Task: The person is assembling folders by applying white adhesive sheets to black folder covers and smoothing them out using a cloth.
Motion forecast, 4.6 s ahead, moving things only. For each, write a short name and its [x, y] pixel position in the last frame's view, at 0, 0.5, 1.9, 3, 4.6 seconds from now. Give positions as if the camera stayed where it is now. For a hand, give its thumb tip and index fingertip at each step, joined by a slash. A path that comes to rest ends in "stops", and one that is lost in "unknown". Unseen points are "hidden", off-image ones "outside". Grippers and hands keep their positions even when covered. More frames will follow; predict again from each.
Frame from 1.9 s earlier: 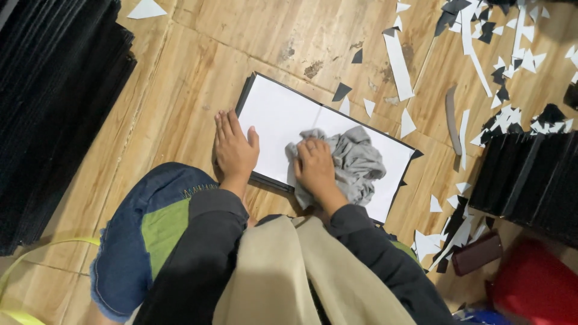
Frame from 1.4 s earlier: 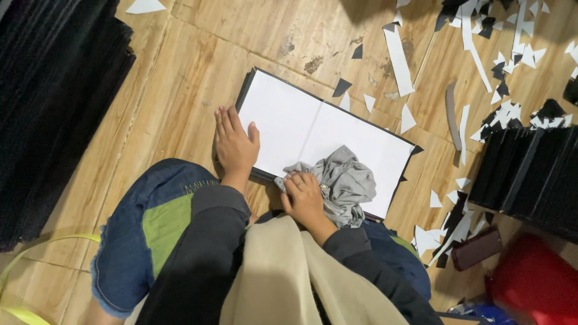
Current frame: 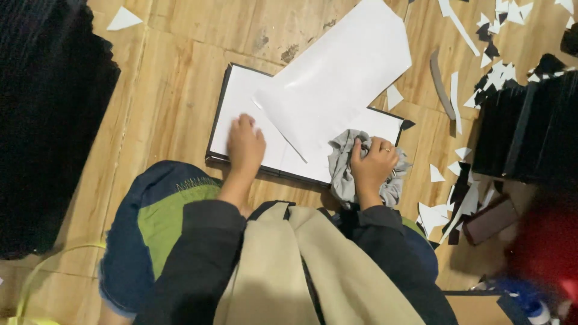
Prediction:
grey cloth: [363, 170] [367, 171] [346, 151] [342, 181] [372, 170]
glossy white adhesive sheet: [334, 79] [337, 78] [301, 27] stops
left hand: [258, 133]/[253, 124] [303, 153]/[293, 150] [275, 135]/[260, 107] [275, 132]/[260, 104] [273, 136]/[260, 109]
right hand: [358, 141]/[371, 143] [359, 142]/[371, 144] [310, 141]/[306, 124] [307, 174]/[300, 155] [380, 139]/[400, 124]

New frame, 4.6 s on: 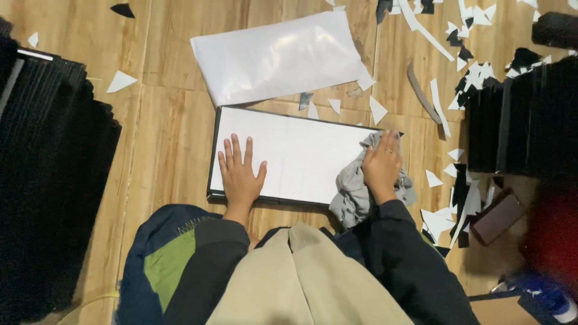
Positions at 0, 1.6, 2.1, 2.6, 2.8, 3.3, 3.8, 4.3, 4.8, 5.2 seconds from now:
grey cloth: [366, 183] [443, 174] stops
black folder cover with brown inside: hidden outside outside outside outside outside [495, 183] [331, 179] [299, 159] [304, 161]
left hand: [265, 164]/[250, 141] [264, 166]/[248, 143] [263, 164]/[248, 140] [266, 162]/[244, 134] [306, 150]/[292, 127] [561, 171]/[519, 150] outside [251, 170]/[243, 159] [217, 151]/[208, 143] [226, 135]/[220, 127]
right hand: [370, 151]/[387, 134] outside unknown

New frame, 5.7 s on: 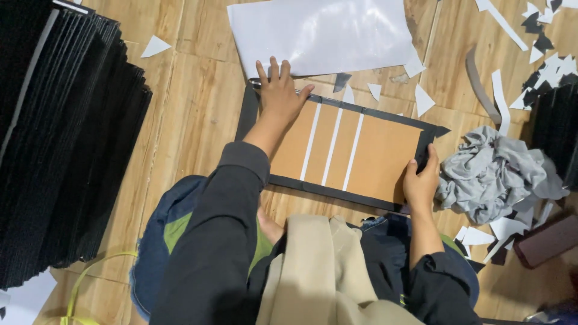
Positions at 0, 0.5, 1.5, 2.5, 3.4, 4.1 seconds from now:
glossy white adhesive sheet: [323, 34] [342, 61] hidden [436, 188] [327, 199] [335, 152]
left hand: [313, 86]/[286, 74] [318, 121]/[323, 105] unknown
right hand: [416, 161]/[432, 146] [356, 156]/[410, 137] [330, 178]/[420, 172] [566, 246]/outside [524, 314]/[544, 285] [427, 158]/[430, 145]

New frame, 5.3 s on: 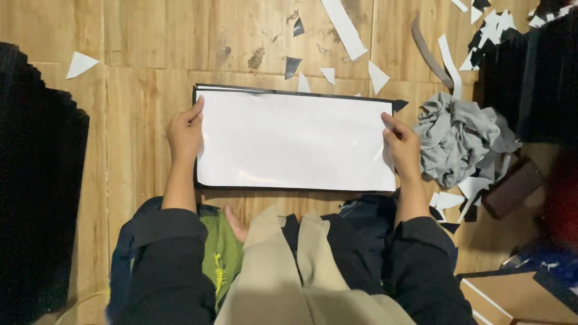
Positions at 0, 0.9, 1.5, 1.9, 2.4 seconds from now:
left hand: [200, 117]/[200, 100] [203, 121]/[204, 101] [263, 112]/[261, 90] [268, 115]/[235, 86] [273, 114]/[254, 84]
right hand: [385, 132]/[384, 115] [383, 135]/[385, 119] [384, 136]/[386, 119] [452, 150]/[472, 139] unknown

